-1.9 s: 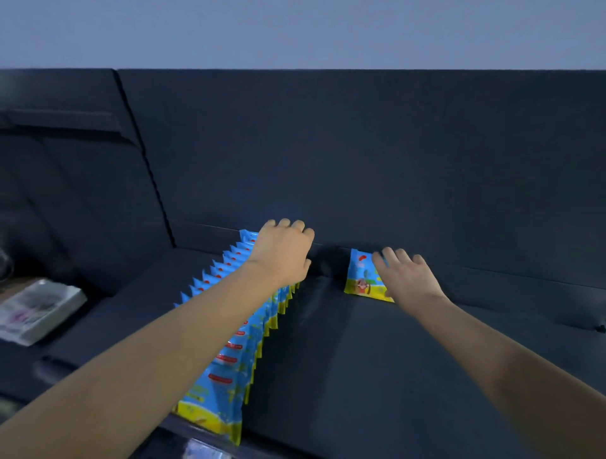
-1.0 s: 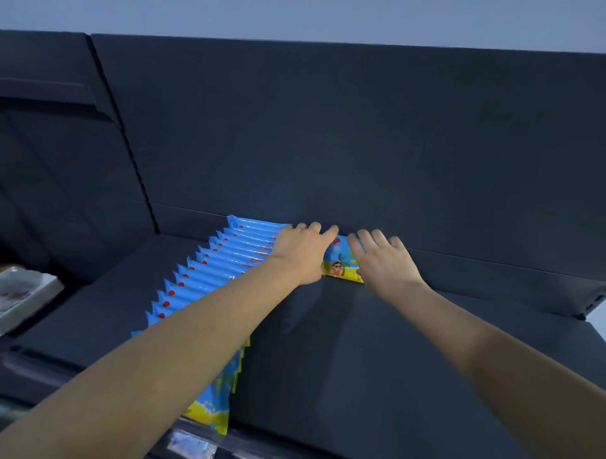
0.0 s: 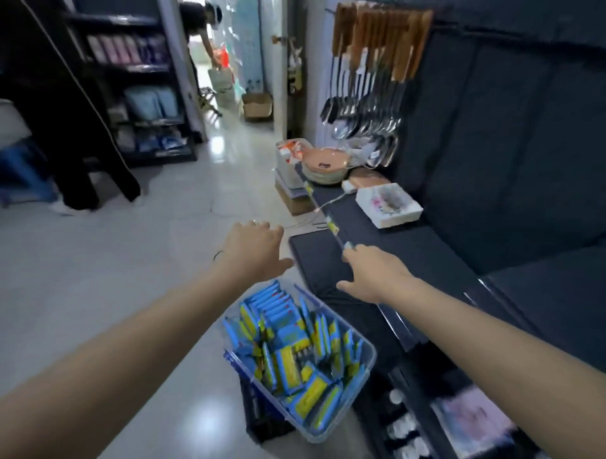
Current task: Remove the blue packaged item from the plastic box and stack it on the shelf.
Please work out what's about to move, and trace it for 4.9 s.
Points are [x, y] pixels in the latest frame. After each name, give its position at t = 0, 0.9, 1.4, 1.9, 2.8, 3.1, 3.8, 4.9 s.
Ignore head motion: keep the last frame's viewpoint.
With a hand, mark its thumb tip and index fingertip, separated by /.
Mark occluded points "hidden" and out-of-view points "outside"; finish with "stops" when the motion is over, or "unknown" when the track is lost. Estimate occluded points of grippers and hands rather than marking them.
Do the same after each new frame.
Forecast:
blue and yellow wipes packet: hidden [285, 320] [289, 320] [289, 326] [308, 257] [389, 215] outside outside
blue and yellow wipes packet: hidden hidden hidden hidden [324, 291] [407, 256] hidden outside
left hand: [297, 257]/[279, 230] [264, 345]/[256, 328] [280, 315]/[282, 308] [285, 334]/[282, 339] [305, 256]/[308, 244] [383, 208]/[393, 193] unknown
right hand: [335, 278]/[344, 257] [289, 337]/[282, 330] [296, 343]/[285, 342] [301, 351]/[294, 354] [333, 286]/[321, 272] [420, 254]/[408, 235] unknown

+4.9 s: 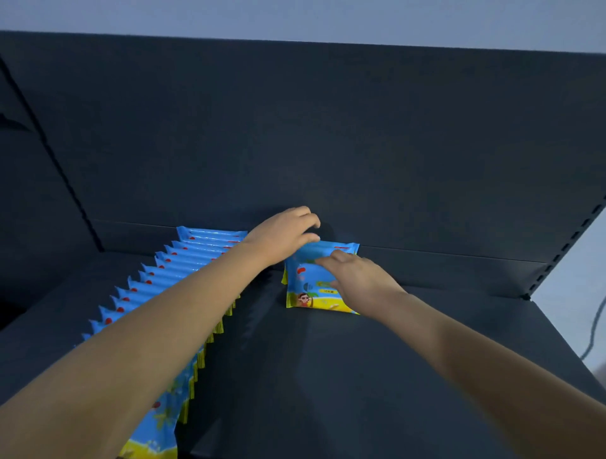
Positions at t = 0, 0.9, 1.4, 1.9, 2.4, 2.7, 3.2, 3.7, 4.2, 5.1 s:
blue and yellow wipes packet: [322, 289] [304, 274] hidden hidden hidden hidden hidden hidden hidden hidden
left hand: [318, 233]/[317, 223] [218, 230]/[186, 197] outside unknown
right hand: [336, 279]/[316, 257] [248, 253]/[260, 204] outside outside outside outside outside outside outside outside

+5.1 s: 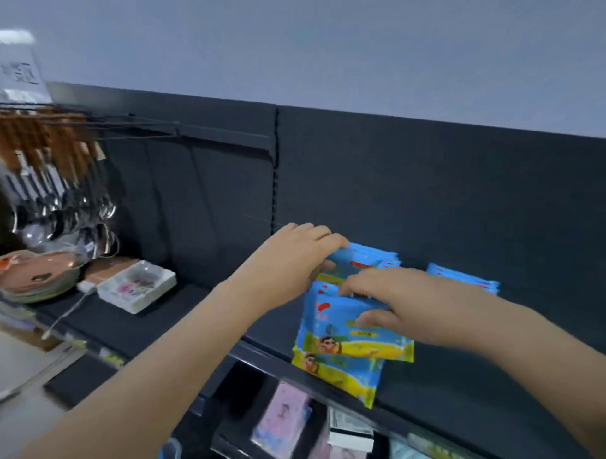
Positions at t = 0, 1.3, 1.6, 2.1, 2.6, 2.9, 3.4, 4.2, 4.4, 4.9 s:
blue and yellow wipes packet: [336, 265] [472, 297] hidden hidden hidden hidden hidden hidden hidden hidden
blue and yellow wipes packet: [358, 329] [490, 323] [468, 309] [493, 317] hidden hidden hidden hidden hidden hidden
left hand: [337, 257]/[350, 239] [460, 269]/[455, 251] [445, 276]/[436, 252] [328, 294]/[275, 263] outside outside outside outside outside outside
right hand: [352, 319]/[334, 298] [473, 315]/[464, 302] [466, 303]/[450, 278] [338, 279]/[341, 237] [23, 454]/[43, 402] outside outside outside outside outside

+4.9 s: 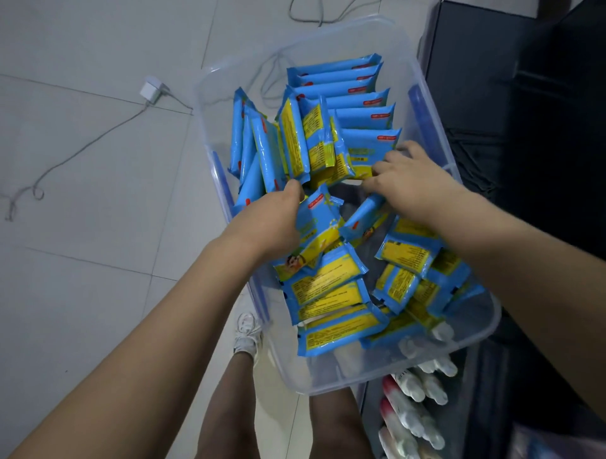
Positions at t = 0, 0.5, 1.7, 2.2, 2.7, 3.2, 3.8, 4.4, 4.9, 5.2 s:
blue and yellow wipes packet: [307, 233] [382, 40] hidden hidden hidden hidden hidden hidden hidden hidden
blue and yellow wipes packet: [368, 218] [501, 127] hidden hidden hidden hidden hidden hidden hidden hidden
blue and yellow wipes packet: hidden [304, 239] [304, 239] [304, 239] [304, 239] [304, 239] [304, 239] [307, 221] [319, 214] [302, 220]
blue and yellow wipes packet: hidden hidden hidden hidden hidden hidden [326, 269] [326, 269] [319, 259] [314, 254]
left hand: [291, 225]/[300, 199] [317, 51]/[386, 4] unknown
right hand: [386, 191]/[360, 183] [528, 112]/[460, 48] unknown

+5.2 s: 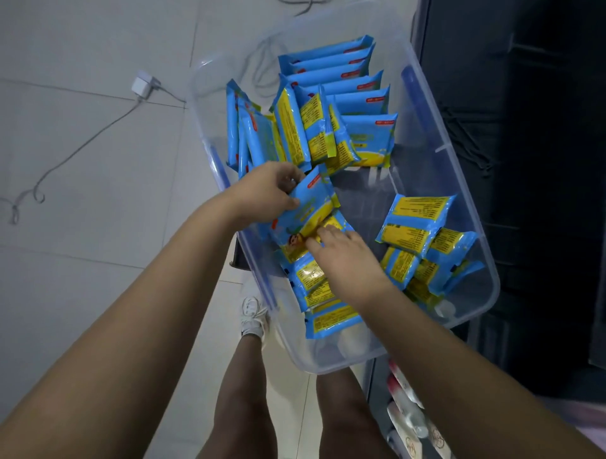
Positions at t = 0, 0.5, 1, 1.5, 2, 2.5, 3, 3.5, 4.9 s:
blue and yellow wipes packet: [303, 208] [293, 194] [296, 192] hidden hidden hidden hidden hidden hidden
blue and yellow wipes packet: [317, 241] [353, 273] [354, 257] hidden hidden hidden hidden hidden hidden
left hand: [301, 203]/[308, 183] [277, 181]/[285, 162] [287, 178]/[302, 156] unknown
right hand: [333, 267]/[309, 239] [327, 259]/[354, 267] [356, 265]/[352, 249] unknown

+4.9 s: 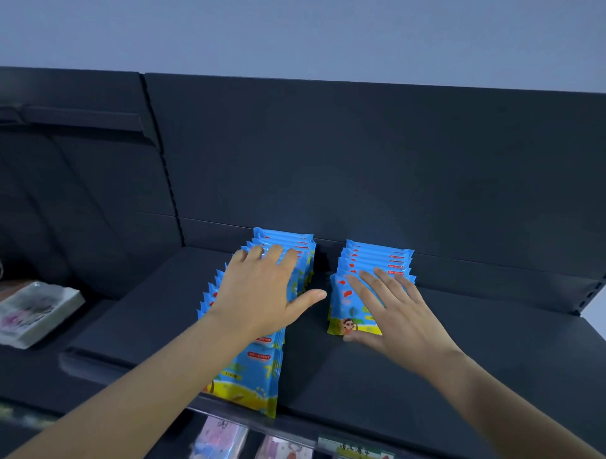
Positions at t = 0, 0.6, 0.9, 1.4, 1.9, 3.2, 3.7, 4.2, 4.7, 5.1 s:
blue and yellow wipes packet: hidden hidden outside outside outside outside outside outside [343, 251] [360, 325]
blue and yellow wipes packet: hidden hidden hidden outside outside outside outside outside [343, 316] [424, 353]
left hand: [322, 289]/[287, 258] outside outside outside outside outside outside outside [325, 246]/[341, 228] [372, 311]/[383, 305]
right hand: [343, 331]/[355, 281] outside outside outside outside outside outside outside [330, 307]/[321, 289] [414, 342]/[399, 319]

